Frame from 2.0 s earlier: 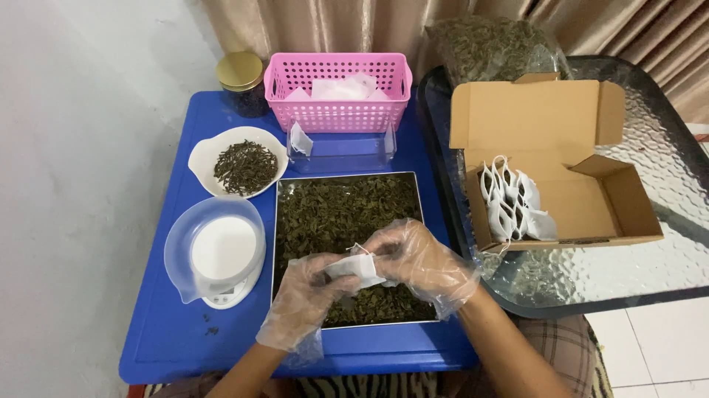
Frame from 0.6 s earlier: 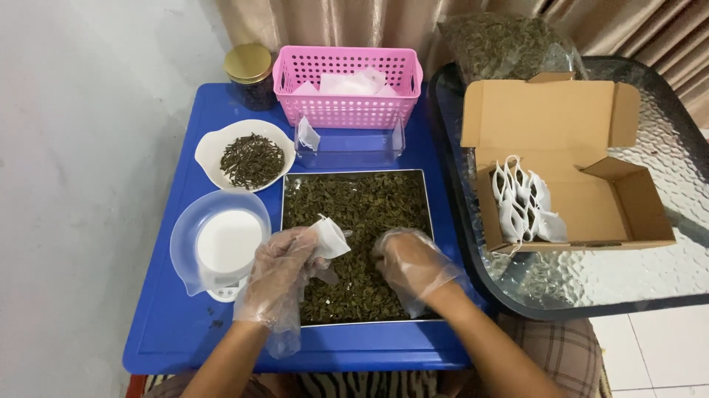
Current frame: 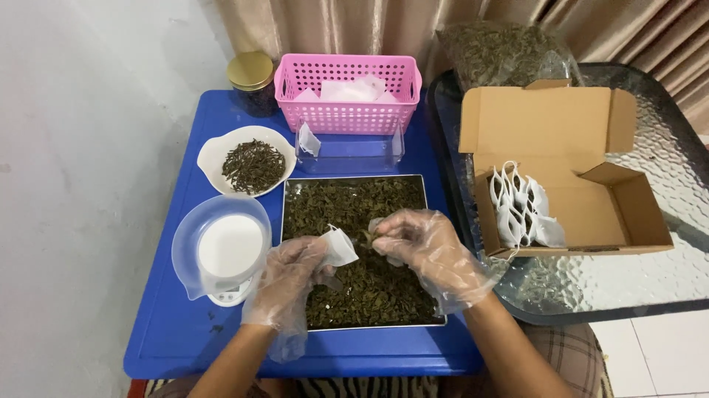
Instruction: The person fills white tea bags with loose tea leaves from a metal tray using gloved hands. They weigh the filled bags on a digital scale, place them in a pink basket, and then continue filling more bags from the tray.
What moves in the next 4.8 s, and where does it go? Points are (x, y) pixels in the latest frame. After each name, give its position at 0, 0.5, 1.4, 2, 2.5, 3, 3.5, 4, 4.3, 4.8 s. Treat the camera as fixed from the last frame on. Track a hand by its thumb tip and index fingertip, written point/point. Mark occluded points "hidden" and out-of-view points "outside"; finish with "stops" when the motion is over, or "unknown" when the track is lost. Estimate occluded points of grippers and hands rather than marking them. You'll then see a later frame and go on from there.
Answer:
white drawstring tea bag: (338, 249) (344, 255) (350, 262) (350, 255) (347, 251) (350, 253) (346, 253) stops
left hand: (347, 239)/(338, 243) (334, 253)/(345, 251) (342, 258)/(354, 256) (338, 254)/(350, 249) (334, 251)/(347, 245) (339, 258)/(352, 249) (337, 255)/(350, 248) stops
right hand: (373, 245)/(375, 228) (370, 251)/(363, 239) (365, 261)/(369, 248) (375, 238)/(375, 238) (377, 231)/(373, 223) (366, 243)/(366, 239) (363, 245)/(363, 242) (365, 243)/(366, 245) (366, 240)/(370, 244) (369, 261)/(353, 239)

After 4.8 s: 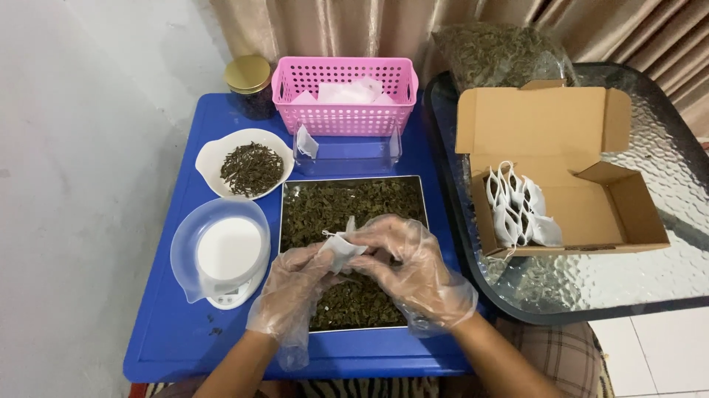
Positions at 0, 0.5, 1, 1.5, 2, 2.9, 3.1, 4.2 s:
white drawstring tea bag: (341, 252) (346, 249) (347, 252) (344, 256) (348, 265) (344, 272) (347, 271) (347, 250)
left hand: (332, 256)/(343, 247) (350, 274)/(346, 246) (348, 270)/(346, 246) (347, 262)/(349, 255) (350, 268)/(350, 252) (343, 266)/(341, 255) (345, 267)/(351, 260) (342, 262)/(346, 238)
right hand: (365, 263)/(350, 241) (363, 246)/(367, 221) (363, 264)/(358, 250) (356, 254)/(356, 243) (360, 255)/(352, 257) (438, 283)/(351, 253) (355, 253)/(356, 258) (359, 253)/(362, 247)

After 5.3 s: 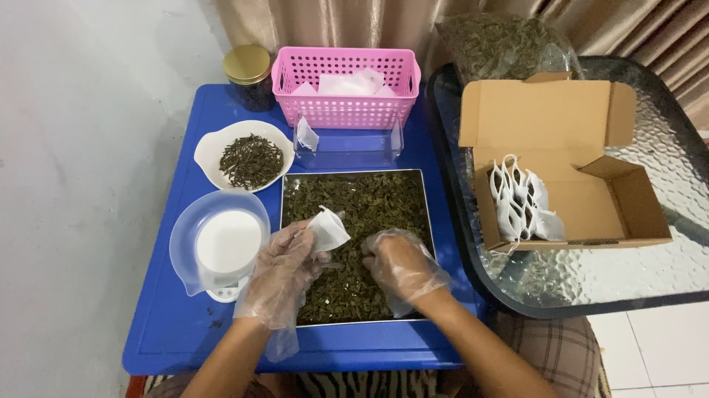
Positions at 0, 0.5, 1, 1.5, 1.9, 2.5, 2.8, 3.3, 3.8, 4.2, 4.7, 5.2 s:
white drawstring tea bag: (328, 231) (332, 235) (334, 234) (335, 236) (348, 245) (344, 244) (344, 241) (345, 240) (346, 247) (342, 245) stops
left hand: (310, 232)/(318, 221) (315, 239)/(324, 224) (315, 239)/(323, 225) (316, 232)/(327, 230) (332, 249)/(342, 235) (328, 248)/(338, 233) (326, 247)/(336, 232) (329, 248)/(337, 230) (338, 251)/(349, 236) (347, 258)/(346, 235) (346, 256)/(341, 237) (349, 260)/(345, 239)
right hand: (365, 266)/(372, 259) (372, 252)/(375, 250) (377, 263)/(373, 265) (363, 240)/(369, 229) (367, 236)/(370, 229) (364, 237)/(368, 234) (370, 232)/(365, 227) (368, 236)/(369, 229) (360, 251)/(359, 237) (361, 245)/(359, 230) (356, 246)/(355, 237) (357, 254)/(358, 236)

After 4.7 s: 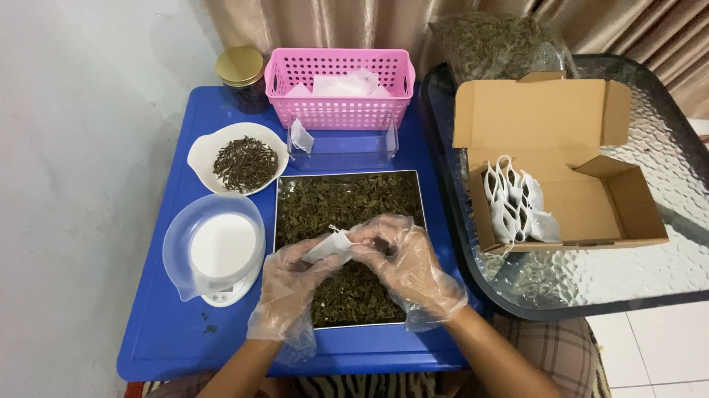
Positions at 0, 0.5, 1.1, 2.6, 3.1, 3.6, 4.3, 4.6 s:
white drawstring tea bag: (331, 248) (333, 248) (334, 250) (335, 253) (343, 267) stops
left hand: (339, 258)/(334, 240) (342, 263)/(339, 242) (340, 257)/(341, 242) (343, 263)/(338, 241) (338, 258)/(340, 252) (332, 257)/(336, 257) (335, 258)/(338, 255) (342, 258)/(340, 261)
right hand: (349, 249)/(348, 240) (350, 257)/(351, 239) (347, 250)/(354, 240) (352, 250)/(343, 247) (349, 245)/(352, 250) (349, 261)/(345, 262) (346, 265)/(344, 256) (349, 258)/(343, 258)

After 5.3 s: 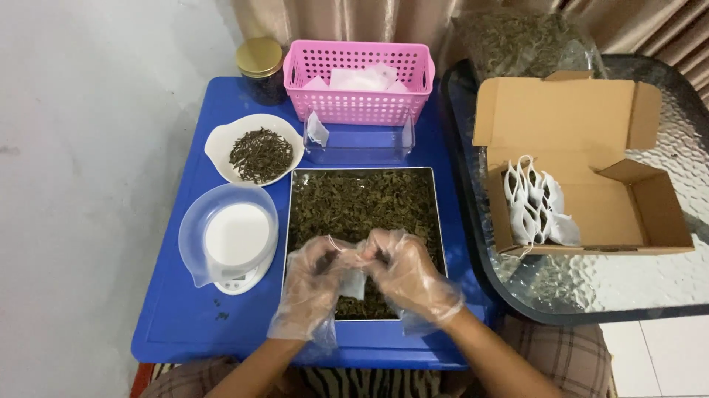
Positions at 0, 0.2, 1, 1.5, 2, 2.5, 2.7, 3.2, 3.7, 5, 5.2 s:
white drawstring tea bag: (353, 277) (354, 274) (350, 245) (351, 248) (357, 253) (354, 251) (354, 249) (350, 250) (355, 249) (220, 251) (220, 251)
left hand: (351, 264)/(352, 261) (355, 257)/(354, 259) (361, 261)/(357, 244) (361, 260)/(361, 248) (369, 270)/(371, 257) (356, 253)/(361, 246) (353, 250)/(356, 239) (355, 254)/(356, 241) (357, 260)/(353, 250) (331, 292)/(365, 283) (321, 281)/(353, 270)
right hand: (380, 246)/(372, 265) (350, 275)/(363, 263) (366, 244)/(369, 242) (370, 247)/(368, 245) (368, 253)/(374, 255) (362, 248)/(368, 257) (358, 247)/(370, 251) (380, 245)/(371, 250) (368, 245)/(380, 244) (218, 188)/(205, 197) (194, 186)/(198, 184)

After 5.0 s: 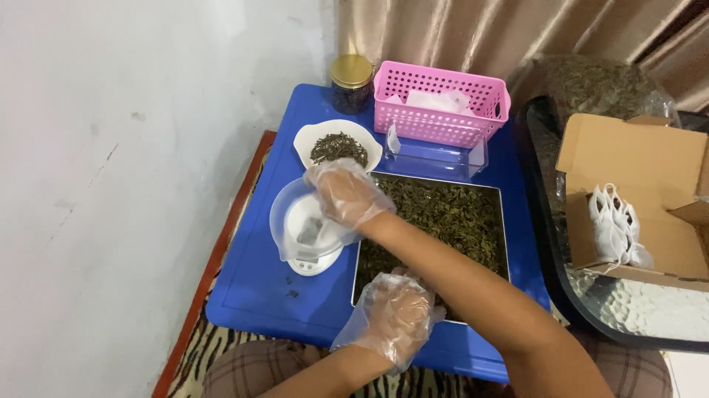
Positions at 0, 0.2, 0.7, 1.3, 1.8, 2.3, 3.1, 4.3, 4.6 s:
white drawstring tea bag: (310, 230) (310, 230) (310, 230) (310, 230) (310, 230) (313, 228) (376, 194) (440, 249) (433, 249)
left hand: (397, 286)/(428, 284) (389, 274)/(418, 270) (391, 265)/(424, 267) (388, 266)/(422, 261) (400, 276)/(420, 268) (385, 281)/(405, 278) (432, 270)/(403, 225) (440, 260)/(440, 233) (440, 256)/(432, 234)
right hand: (324, 172)/(313, 177) (318, 164)/(316, 164) (343, 158)/(334, 152) (328, 171)/(321, 162) (322, 191)/(324, 194) (331, 218)/(333, 223) (389, 194)/(397, 194) (461, 248)/(459, 245) (456, 245)/(454, 245)

